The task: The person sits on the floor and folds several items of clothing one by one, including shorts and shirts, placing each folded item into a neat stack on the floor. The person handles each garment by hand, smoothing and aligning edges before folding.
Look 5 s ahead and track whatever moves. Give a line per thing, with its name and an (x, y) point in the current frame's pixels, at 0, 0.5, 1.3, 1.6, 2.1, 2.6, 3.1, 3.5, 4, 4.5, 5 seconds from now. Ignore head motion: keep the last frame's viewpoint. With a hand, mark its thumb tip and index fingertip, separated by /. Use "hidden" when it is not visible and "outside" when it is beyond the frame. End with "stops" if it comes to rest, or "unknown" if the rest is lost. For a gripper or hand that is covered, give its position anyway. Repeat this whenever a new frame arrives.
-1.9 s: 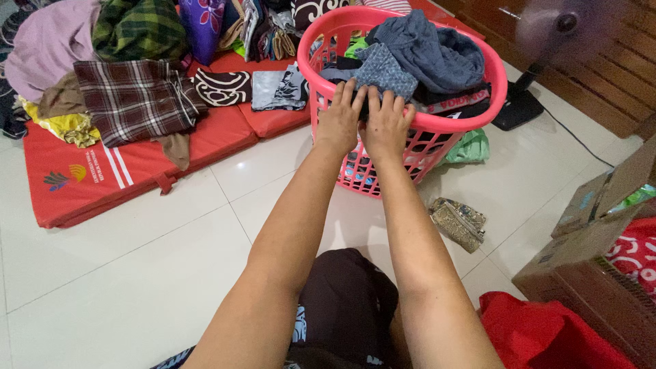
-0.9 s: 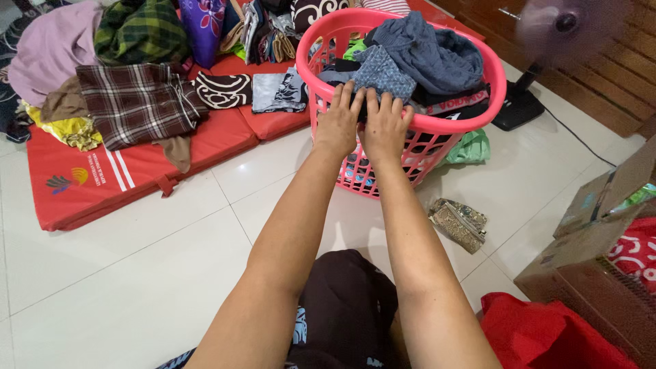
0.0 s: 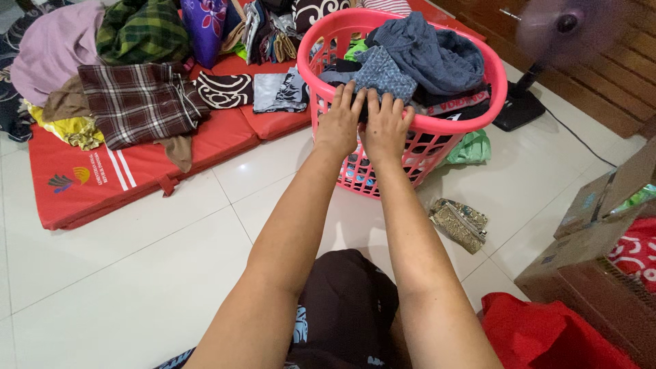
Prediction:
pink laundry basket: (401, 105) (391, 99) (379, 123) (362, 120) (363, 124) (373, 117) (373, 132) (376, 141) (376, 133) (374, 114) (350, 130)
left hand: (351, 133)/(363, 88) (326, 138)/(337, 92) (287, 157)/(292, 126) (261, 149)/(265, 132) (317, 171)/(293, 155) (309, 151)/(290, 124) (301, 150)/(261, 136) (296, 156)/(258, 143) (303, 176)/(282, 149) (309, 157)/(301, 146) (288, 171)/(291, 169)
right hand: (365, 121)/(372, 89) (350, 119)/(349, 95) (297, 152)/(299, 129) (273, 157)/(274, 134) (276, 171)/(276, 151) (301, 161)/(296, 135) (314, 200)/(315, 176) (319, 205)/(314, 183) (316, 190)/(322, 171) (318, 170)/(323, 151) (297, 195)/(303, 181)

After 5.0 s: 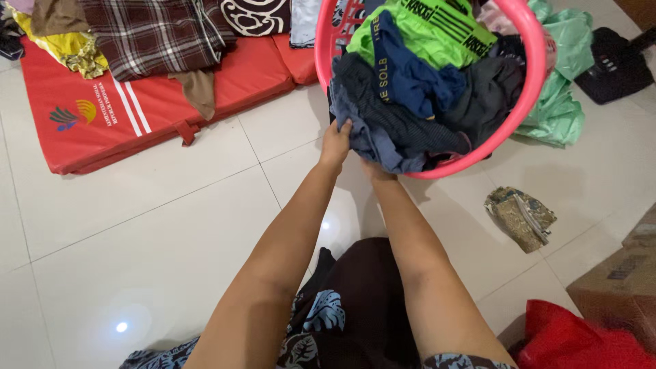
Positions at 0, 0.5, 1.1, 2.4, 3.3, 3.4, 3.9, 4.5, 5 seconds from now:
pink laundry basket: (436, 70) (430, 83) (377, 123) stops
neon green briefs: (430, 31) (430, 31) (316, 159) (255, 167) (278, 205) (261, 208) (227, 230) (196, 250) (204, 244)
left hand: (350, 121)/(352, 116) (319, 140)/(323, 139) (316, 158)/(286, 147) (264, 224)/(258, 213) (235, 245)/(214, 227) (213, 251)/(189, 236) (176, 278)/(166, 282) (174, 302)/(172, 298) (190, 296)/(169, 279)
right hand: (356, 145)/(363, 128) (341, 173)/(348, 164) (382, 150)/(425, 108) (282, 216)/(275, 206) (314, 149)/(308, 150) (301, 154)/(297, 160) (215, 174)/(214, 157) (238, 245)/(221, 232) (235, 239)/(234, 227)

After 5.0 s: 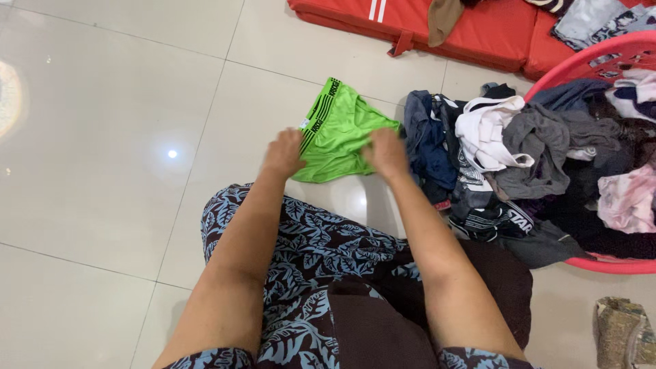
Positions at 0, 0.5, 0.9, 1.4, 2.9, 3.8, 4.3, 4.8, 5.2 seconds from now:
neon green briefs: (338, 135) (346, 141) (348, 139) (353, 137) (348, 150) (347, 161) (344, 158) (353, 156) (342, 154)
left hand: (303, 167)/(297, 143) (303, 172)/(308, 169) (325, 142)/(317, 121) (327, 151)/(324, 138) (316, 112)/(325, 103) (355, 198)/(359, 160) (348, 193)/(352, 157) (372, 188)/(361, 155) (327, 124)/(337, 136)
right hand: (368, 151)/(374, 141) (379, 180)/(376, 171) (378, 165)/(384, 153) (342, 163)/(345, 134) (384, 138)/(383, 130) (393, 155)/(391, 153) (398, 156)/(398, 153) (404, 152)/(405, 146) (351, 136)/(355, 131)

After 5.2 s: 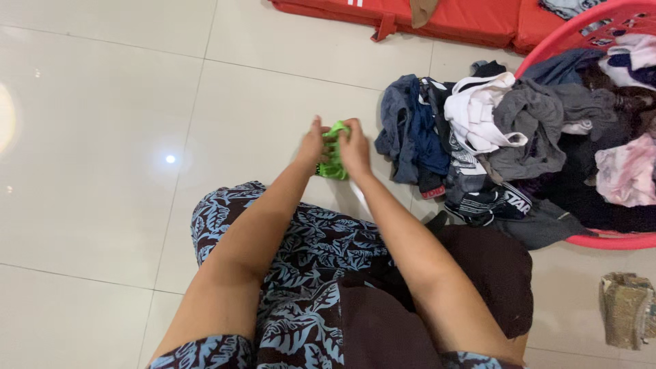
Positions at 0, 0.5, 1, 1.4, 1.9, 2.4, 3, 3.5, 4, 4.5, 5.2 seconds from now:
neon green briefs: (334, 152) (331, 153) (329, 151) (324, 99) (300, 73) (312, 75) stops
grey-blue briefs: (396, 125) (396, 125) (396, 125) (396, 125) (396, 125) (390, 99) (362, 173) (340, 193) (363, 203) (361, 167) (365, 169)
left hand: (316, 122)/(328, 133) (314, 148)/(305, 141) (319, 150)/(304, 142) (314, 103)/(306, 90) (301, 109)/(297, 88) (307, 109)/(295, 81) (341, 135)/(344, 135) (315, 146)/(306, 135) (334, 170)/(327, 161) (278, 117)/(279, 116) (304, 162)/(298, 163)
right hand: (342, 133)/(345, 127) (323, 177)/(331, 145) (336, 151)/(340, 145) (330, 130)/(317, 118) (304, 124)/(301, 105) (387, 131)/(393, 117) (352, 167)/(364, 143) (357, 184)/(357, 172) (351, 198)/(344, 198) (412, 162)/(409, 157) (400, 116)/(404, 92)

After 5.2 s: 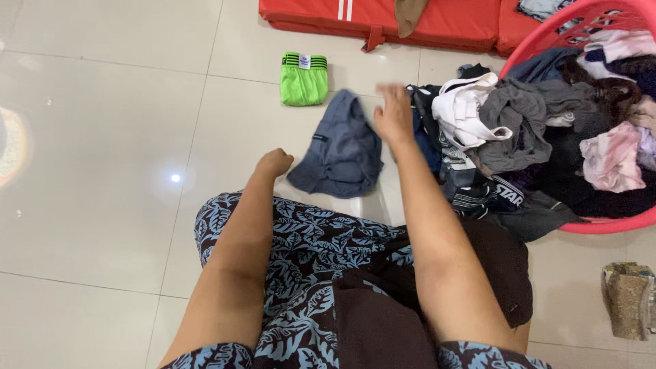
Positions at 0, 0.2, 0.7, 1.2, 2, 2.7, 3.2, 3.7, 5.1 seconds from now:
left hand: (292, 157)/(286, 159) (300, 150)/(297, 153) (303, 175)/(321, 157) (319, 153)/(333, 137) (317, 168)/(327, 164) (319, 148)/(318, 165) (312, 156)/(304, 147) (320, 145)/(320, 133) (328, 167)/(322, 136)
right hand: (377, 106)/(379, 84) (352, 159)/(363, 152) (375, 153)/(373, 146) (350, 172)/(354, 151) (326, 203)/(327, 199) (328, 173)/(322, 165) (335, 178)/(336, 151) (337, 118)/(346, 104) (373, 151)/(387, 139)

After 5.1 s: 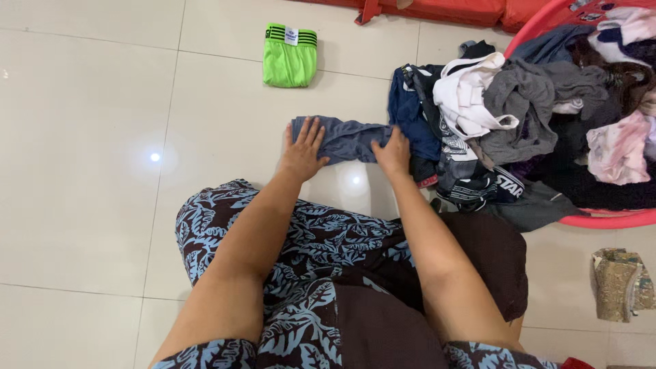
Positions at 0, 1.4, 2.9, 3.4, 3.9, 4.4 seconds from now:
grey-blue briefs: (343, 140) (327, 134) (272, 55) (283, 47) stops
navy briefs with yellow lettering: (410, 115) (410, 115) (410, 115) (394, 101) (348, 142) (349, 148)
left hand: (328, 160)/(322, 127) (323, 145)/(317, 117) (262, 77)/(236, 51) (354, 132)/(354, 109) (332, 129)/(328, 132) (314, 135)/(308, 130)
right hand: (376, 142)/(391, 130) (324, 153)/(332, 122) (319, 84)/(328, 57) (399, 131)/(405, 120) (326, 167)/(330, 156) (382, 157)/(389, 137)

